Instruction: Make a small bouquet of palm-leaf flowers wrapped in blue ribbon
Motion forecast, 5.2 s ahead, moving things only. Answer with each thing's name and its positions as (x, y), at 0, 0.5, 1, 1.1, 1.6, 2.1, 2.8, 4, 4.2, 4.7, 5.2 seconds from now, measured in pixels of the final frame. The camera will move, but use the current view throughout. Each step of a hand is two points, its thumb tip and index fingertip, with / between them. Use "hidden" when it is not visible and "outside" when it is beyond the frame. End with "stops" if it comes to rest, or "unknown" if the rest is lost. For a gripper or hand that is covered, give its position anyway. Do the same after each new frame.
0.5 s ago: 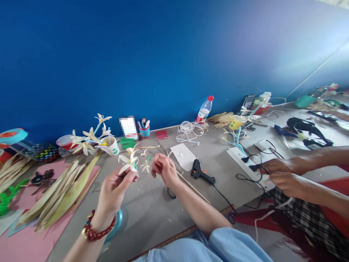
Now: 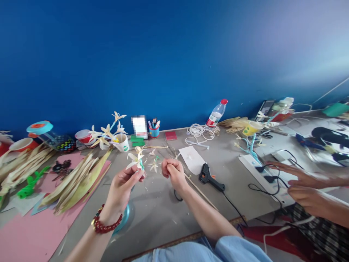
palm-leaf flower sprig with blue-wrapped stem: (138, 159) (140, 160) (149, 160) (149, 160) (149, 159) (150, 156) (150, 154) (153, 153) (152, 152) (153, 154) (151, 155)
light blue ribbon: (123, 218) (124, 219) (119, 222) (118, 223) (114, 226) (115, 227) (110, 233) (109, 234) (108, 236) (99, 217) (111, 233)
left hand: (143, 171)/(140, 176) (144, 171)/(141, 177) (150, 172)/(149, 178) (151, 172)/(149, 177) (151, 171)/(151, 176) (149, 170)/(151, 172) (152, 167)/(151, 172) (148, 170)/(148, 173) (149, 170)/(145, 173) (145, 172)/(143, 177) (145, 172)/(143, 175)
right hand: (164, 166)/(167, 174) (156, 165)/(159, 168) (155, 170)/(151, 167) (154, 170)/(152, 168) (152, 171)/(152, 169) (152, 167)/(154, 165) (152, 165)/(155, 163) (148, 165)/(151, 164) (148, 164)/(150, 162) (143, 167)/(149, 164) (144, 168)/(149, 167)

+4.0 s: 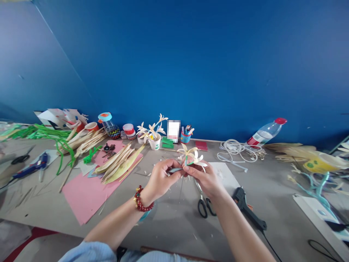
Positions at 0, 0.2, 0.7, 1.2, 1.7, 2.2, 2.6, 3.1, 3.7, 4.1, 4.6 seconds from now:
palm-leaf flower sprig with blue-wrapped stem: (190, 158) (189, 156) (189, 159) (186, 159) (186, 160) (180, 159) (180, 159) (185, 157) (182, 161) (183, 163) (184, 166)
light blue ribbon: (145, 215) (144, 216) (138, 197) (144, 215) (137, 199) (161, 197) (145, 216) (136, 198) (164, 195) stops
left hand: (182, 172)/(182, 175) (184, 172)/(179, 174) (179, 173)/(176, 177) (178, 173)/(176, 176) (179, 170)/(176, 175) (181, 173)/(175, 177) (181, 173)/(178, 176) (178, 172)/(177, 176) (180, 178)/(176, 181) stops
right hand: (185, 168)/(186, 167) (184, 166)/(185, 166) (179, 168)/(183, 167) (178, 169)/(181, 170) (178, 169)/(182, 170) (183, 172)/(182, 171) (181, 171)/(183, 171) (179, 169)/(184, 169) (182, 173)/(182, 170) (182, 174)/(183, 174) (183, 176)/(182, 177)

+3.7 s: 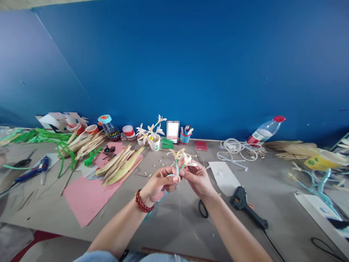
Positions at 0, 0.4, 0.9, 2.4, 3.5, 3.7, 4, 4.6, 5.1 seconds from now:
palm-leaf flower sprig with blue-wrapped stem: (181, 160) (182, 162) (183, 165) (179, 164) (186, 159) (186, 157) (187, 156) (187, 156) (184, 158)
light blue ribbon: (163, 195) (165, 195) (163, 195) (166, 194) (148, 216) stops
left hand: (178, 177)/(175, 180) (179, 179)/(174, 182) (179, 179)/(174, 182) (178, 180)/(176, 181) (182, 165)/(180, 170) (182, 166)/(179, 170) (181, 164)/(179, 169) (176, 168)/(181, 169) (174, 170)/(175, 173)
right hand: (180, 172)/(181, 169) (181, 173)/(182, 173) (181, 175)/(181, 176) (179, 176)/(175, 170) (181, 161)/(183, 163) (181, 161)/(182, 160) (183, 163)/(183, 166) (182, 164)/(182, 163) (179, 163)/(183, 167)

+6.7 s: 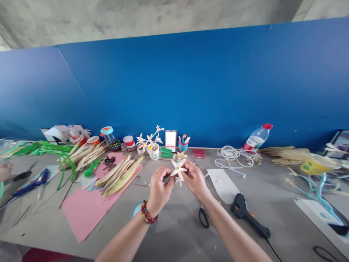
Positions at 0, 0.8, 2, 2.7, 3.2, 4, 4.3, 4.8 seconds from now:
palm-leaf flower sprig with blue-wrapped stem: (179, 166) (188, 173) (165, 169) (161, 168) (154, 161) (159, 166) stops
single palm-leaf flower: (182, 180) (182, 180) (182, 180) hidden hidden (152, 172) (148, 169) (144, 171)
light blue ribbon: (136, 212) (147, 225) (146, 220) (143, 219) (140, 221) (143, 227) stops
left hand: (173, 174)/(173, 180) (181, 181)/(178, 183) (159, 177)/(159, 179) (155, 176)/(155, 178) (151, 173)/(151, 176) (157, 175)/(157, 180) stops
right hand: (178, 171)/(180, 174) (182, 177)/(183, 180) (209, 186)/(220, 198) (171, 178)/(168, 180) unknown

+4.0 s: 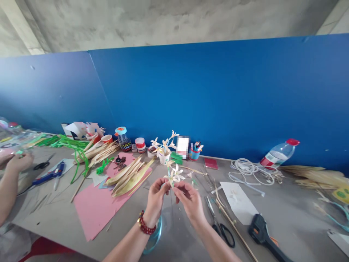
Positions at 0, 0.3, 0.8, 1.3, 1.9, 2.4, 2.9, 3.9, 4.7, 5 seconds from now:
single palm-leaf flower: (170, 179) (166, 175) (162, 178) (168, 178) (167, 175) (166, 175) (162, 176) (161, 177) (161, 174) (162, 174)
right hand: (174, 187)/(174, 188) (173, 184)/(170, 185) (173, 185)/(173, 188) (177, 187)/(174, 189) (177, 188)/(175, 189) (178, 189)/(175, 193) (178, 190)/(175, 196) (176, 189)/(176, 192) (176, 186)/(174, 188) (175, 187)/(175, 192)

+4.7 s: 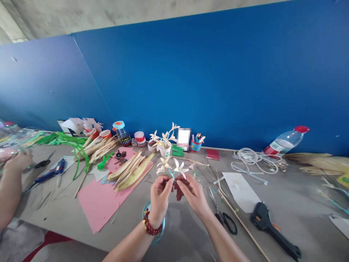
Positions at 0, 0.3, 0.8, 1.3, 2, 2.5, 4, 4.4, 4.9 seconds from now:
light blue ribbon: (156, 229) (156, 229) (159, 224) (159, 224) (160, 223) stops
right hand: (178, 181)/(176, 182) (177, 181)/(177, 186) (178, 181)/(178, 187) (177, 182)/(177, 186) (179, 182)/(180, 187) stops

